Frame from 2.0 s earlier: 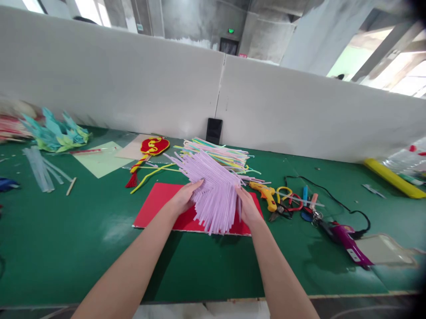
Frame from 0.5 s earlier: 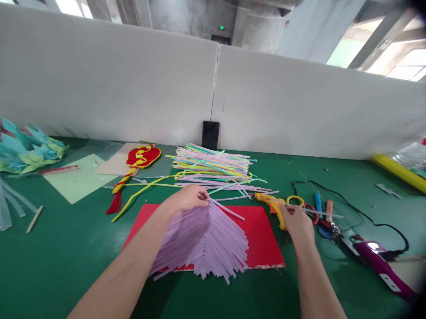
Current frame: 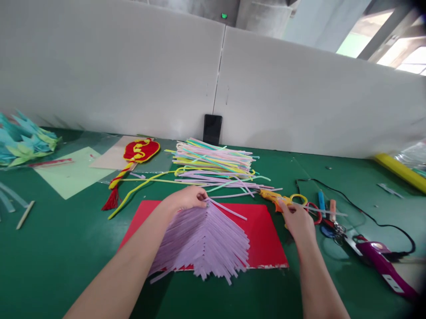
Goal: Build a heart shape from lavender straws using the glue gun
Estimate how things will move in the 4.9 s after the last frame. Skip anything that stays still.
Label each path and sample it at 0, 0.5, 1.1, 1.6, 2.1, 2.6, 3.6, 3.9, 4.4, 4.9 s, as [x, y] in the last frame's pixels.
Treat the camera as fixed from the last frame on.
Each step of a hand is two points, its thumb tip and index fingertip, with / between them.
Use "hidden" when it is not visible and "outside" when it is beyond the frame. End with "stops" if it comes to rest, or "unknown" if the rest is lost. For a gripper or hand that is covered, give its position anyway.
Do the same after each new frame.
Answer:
lavender pipe-cleaner fan: [204, 237] [204, 237] [204, 237] [204, 237] [204, 237] [204, 237] [210, 236] [211, 235] [213, 238] [215, 236]
yellow hot glue gun: [277, 200] [278, 198] [278, 198] [283, 195] [285, 190] [276, 191] [251, 200] [251, 199] [255, 198] [256, 198]
left hand: [207, 207]/[206, 203] [209, 205]/[210, 202] [212, 196]/[212, 197] [196, 187]/[197, 192] [193, 187]/[194, 190] [191, 186]/[192, 186] [215, 206]/[212, 200] [217, 206]/[214, 204] [221, 209]/[215, 206] [223, 208]/[220, 205]
right hand: [280, 200]/[283, 210] [282, 200]/[284, 210] [282, 200]/[284, 209] [287, 198]/[287, 206] [288, 194]/[288, 202] [278, 194]/[280, 202] [239, 210]/[243, 207] [238, 210]/[242, 205] [240, 208]/[244, 206] [240, 209]/[246, 206]

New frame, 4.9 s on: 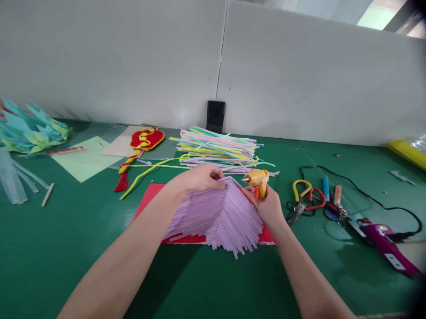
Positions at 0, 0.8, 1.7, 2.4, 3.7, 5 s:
lavender pipe-cleaner fan: [218, 214] [218, 214] [218, 215] [219, 214] [214, 204] [215, 204]
left hand: [226, 188]/[223, 186] [224, 183]/[221, 184] [226, 186]/[221, 186] [226, 183]/[224, 183] [219, 173]/[218, 172] [222, 174]/[219, 175]
right hand: [243, 190]/[248, 188] [246, 190]/[255, 189] [245, 191]/[253, 187] [246, 189]/[254, 188] [249, 189]/[255, 186] [254, 190]/[259, 189]

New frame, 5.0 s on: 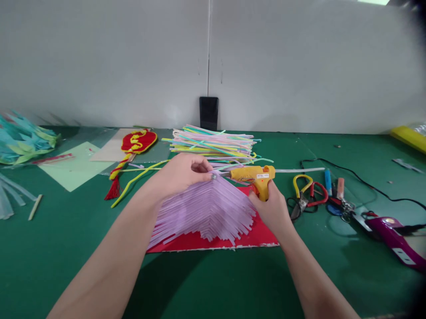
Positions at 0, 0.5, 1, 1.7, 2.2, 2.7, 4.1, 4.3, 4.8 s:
lavender pipe-cleaner fan: [210, 208] [210, 207] [210, 208] [205, 203] [201, 200] [198, 197] [191, 192] stops
left hand: [215, 176]/[212, 177] [214, 177]/[212, 176] [214, 176]/[211, 176] [209, 174]/[207, 173] [205, 170]/[204, 170] [202, 168]/[200, 168] [195, 165]/[195, 164] [195, 165]/[194, 164] [192, 163]/[192, 162]

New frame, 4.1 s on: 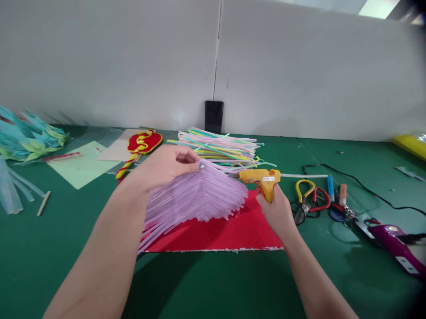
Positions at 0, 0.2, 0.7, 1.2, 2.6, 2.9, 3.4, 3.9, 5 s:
lavender pipe-cleaner fan: [198, 193] [197, 193] [195, 192] [194, 191] [195, 193] [205, 200] [205, 199] stops
yellow hot glue gun: [264, 179] [264, 179] [264, 179] [264, 178] [250, 186] stops
right hand: [259, 194]/[262, 191] [259, 194]/[262, 191] [258, 194]/[261, 191] [259, 194]/[262, 191] [268, 182]/[265, 187] [263, 187]/[255, 179] [256, 191]/[251, 187] [253, 193]/[249, 190] [249, 194]/[246, 191]

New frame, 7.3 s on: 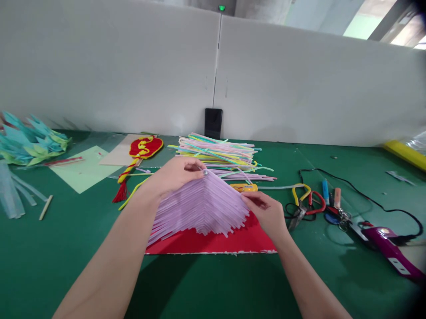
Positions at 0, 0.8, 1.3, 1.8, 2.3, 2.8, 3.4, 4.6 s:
lavender pipe-cleaner fan: [202, 206] [191, 232] [190, 236] [188, 238] stops
left hand: [207, 174]/[206, 172] [192, 194]/[192, 193] [202, 221]/[197, 200] [202, 222]/[197, 200] [202, 222]/[197, 201] stops
right hand: [244, 198]/[241, 196] [228, 213]/[225, 212] [229, 214]/[225, 214] [229, 215]/[226, 215] [229, 215]/[226, 216] [230, 214]/[229, 214] [231, 215]/[230, 217] [233, 216]/[232, 217]

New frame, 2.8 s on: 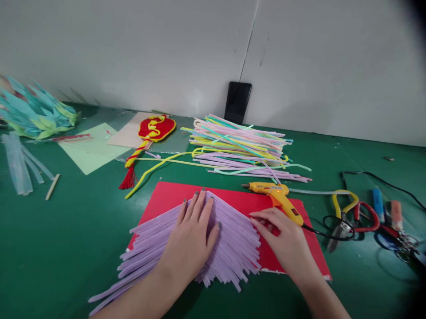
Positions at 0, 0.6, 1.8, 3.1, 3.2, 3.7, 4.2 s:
right hand: [253, 219]/[250, 218] [254, 221]/[251, 222] [256, 223]/[253, 222] [255, 223]/[254, 224] [254, 225]/[253, 225] [256, 224]/[253, 223] [247, 228]/[239, 214]

